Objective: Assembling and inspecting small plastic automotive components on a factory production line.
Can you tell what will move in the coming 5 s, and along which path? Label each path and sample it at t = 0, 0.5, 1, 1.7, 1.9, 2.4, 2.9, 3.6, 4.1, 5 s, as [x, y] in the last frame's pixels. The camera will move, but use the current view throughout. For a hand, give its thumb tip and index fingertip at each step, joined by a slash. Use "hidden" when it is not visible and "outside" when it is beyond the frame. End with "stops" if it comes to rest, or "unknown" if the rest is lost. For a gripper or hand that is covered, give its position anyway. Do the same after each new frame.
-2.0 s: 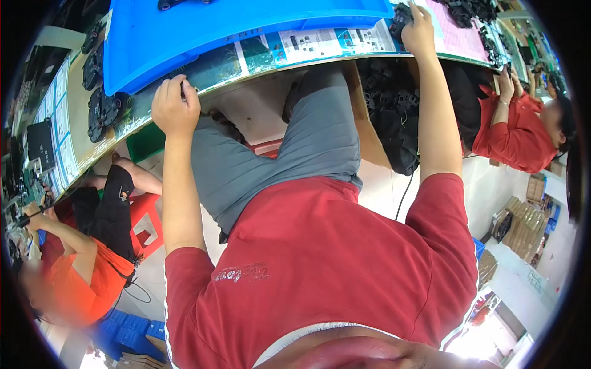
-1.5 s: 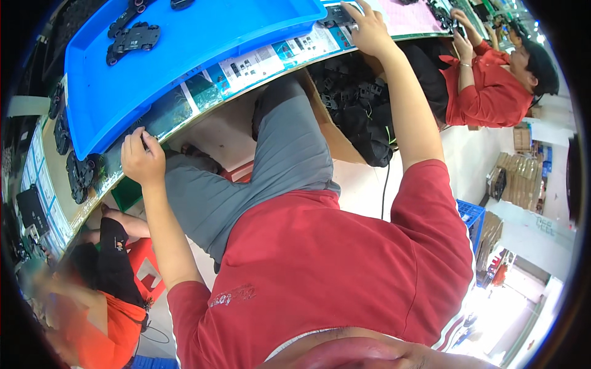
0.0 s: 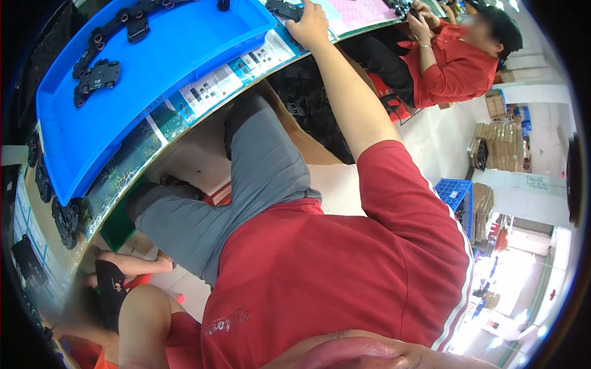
black toy car chassis: [284, 9] [292, 17] [294, 26] [342, 14] [342, 16] [342, 15] [217, 150] [66, 248] [61, 216] [60, 223]
black toy car chassis: [223, 4] [223, 4] [223, 4] [223, 4] [223, 4] [223, 4] [223, 4] [223, 4] [223, 4] outside
right hand: [292, 20]/outside [292, 20]/[299, 6] [293, 31]/[301, 14] [349, 22]/[349, 9] [347, 23]/[348, 9] [347, 26]/[353, 13] [245, 160]/[234, 129] [202, 86]/[200, 79] [198, 92]/[199, 86] outside

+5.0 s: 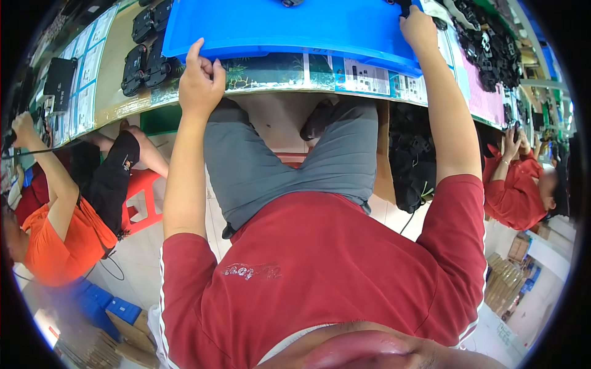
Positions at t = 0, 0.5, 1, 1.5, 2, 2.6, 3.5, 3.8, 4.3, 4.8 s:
black toy car chassis: [404, 6] [419, 50] [359, 35] [339, 28] [488, 85] [451, 77] [446, 72] [464, 86] [470, 90] [469, 91]
left hand: [218, 64]/[199, 40] [216, 64]/[196, 39] [216, 63]/[198, 39] [218, 61]/[200, 36] [216, 64]/[198, 40] [215, 64]/[194, 39] [213, 65]/[191, 40] [210, 65]/[188, 40] stops
right hand: [405, 15]/[412, 14] [443, 42]/[443, 38] [395, 43]/[394, 34] [359, 43]/[366, 26] [482, 79]/[486, 72] [453, 75]/[457, 65] [446, 83]/[450, 64] [459, 89]/[466, 75] [473, 102]/[476, 90] [472, 103]/[475, 90]

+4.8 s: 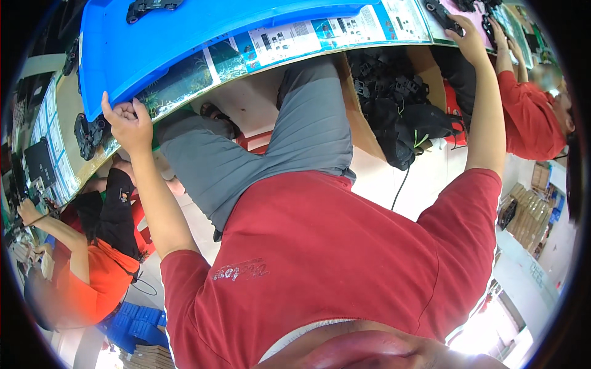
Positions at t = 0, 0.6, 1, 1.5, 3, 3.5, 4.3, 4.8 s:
black toy car chassis: [443, 17] [406, 40] [173, 125] [67, 147] hidden [67, 105] stops
left hand: [135, 99]/[104, 93] [228, 116]/[224, 107] [176, 134]/[174, 113] [63, 155]/[63, 150] unknown
right hand: [450, 29]/[450, 14] [402, 69]/[418, 52] [237, 130]/[221, 103] [252, 47]/[249, 39] [250, 48]/[251, 39] [247, 56]/[246, 43] outside outside

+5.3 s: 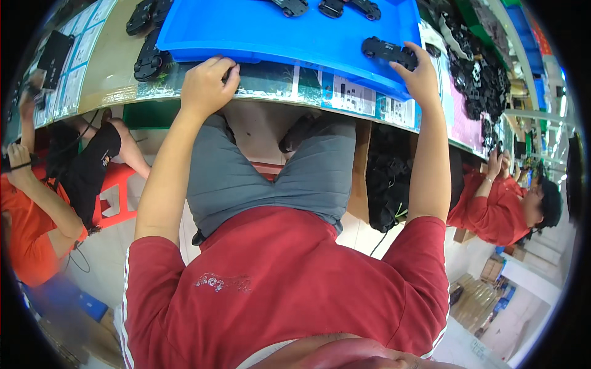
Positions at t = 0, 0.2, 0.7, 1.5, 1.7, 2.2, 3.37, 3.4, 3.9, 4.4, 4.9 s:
black toy car chassis: [389, 53] [383, 55] [445, 87] [423, 85] stops
left hand: [236, 66]/[232, 66] [236, 67]/[233, 66] [234, 68]/[232, 67] [224, 68]/[222, 64] [223, 68]/[221, 64] [225, 67]/[223, 62] [225, 68]/[222, 62] [225, 68]/[222, 62] [225, 69]/[222, 65] [227, 70]/[225, 67] [229, 69]/[228, 66]
right hand: [392, 61]/[405, 42] [387, 67]/[398, 49] [443, 92]/[450, 93] [413, 93]/[428, 94] [412, 93]/[427, 94] [412, 92]/[427, 94] [413, 92]/[429, 94] [413, 92]/[429, 94] [413, 94]/[428, 95] [413, 94]/[428, 94] [415, 94]/[433, 93]

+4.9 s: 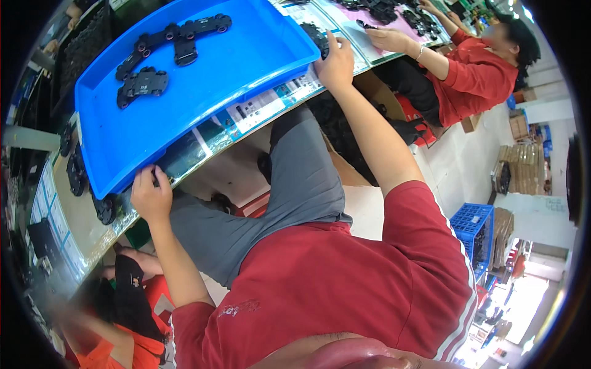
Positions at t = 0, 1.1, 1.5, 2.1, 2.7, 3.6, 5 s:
black toy car chassis: [315, 39] [366, 35] [368, 34] [369, 34] [368, 40] [110, 237] [83, 211]
left hand: [156, 168]/[154, 166] [153, 169]/[152, 169] [153, 169]/[152, 168] [154, 168]/[152, 167] [166, 170]/[165, 171] [112, 240]/[104, 232] [160, 170]/[159, 165]
right hand: [314, 50]/[329, 35] [375, 44]/[374, 29] [375, 44]/[375, 29] [371, 43]/[379, 30] [369, 55]/[376, 45] [239, 119]/[253, 126] [228, 69]/[240, 71]

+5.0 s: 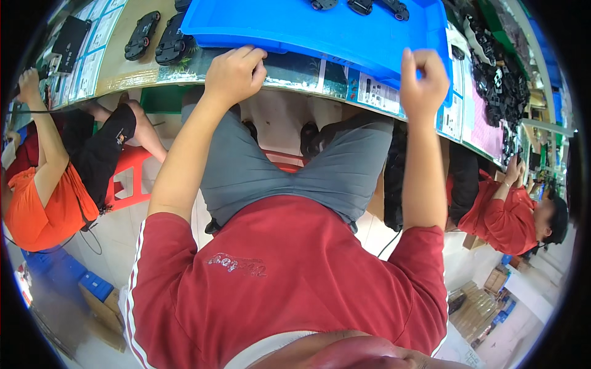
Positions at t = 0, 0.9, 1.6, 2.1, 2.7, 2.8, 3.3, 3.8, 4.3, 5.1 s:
black toy car chassis: [395, 8] [395, 8] [399, 20] [417, 30] [456, 109] [456, 108] [454, 107] [456, 98] [455, 99] [475, 127]
right hand: [401, 52]/[406, 63] [405, 31]/[411, 13] [398, 30]/[411, 23] [412, 47]/[426, 30] [446, 114]/[462, 118] [446, 114]/[461, 116] [471, 116]/[483, 114] [449, 101]/[462, 101] [447, 103]/[461, 104] [476, 137]/[483, 128]

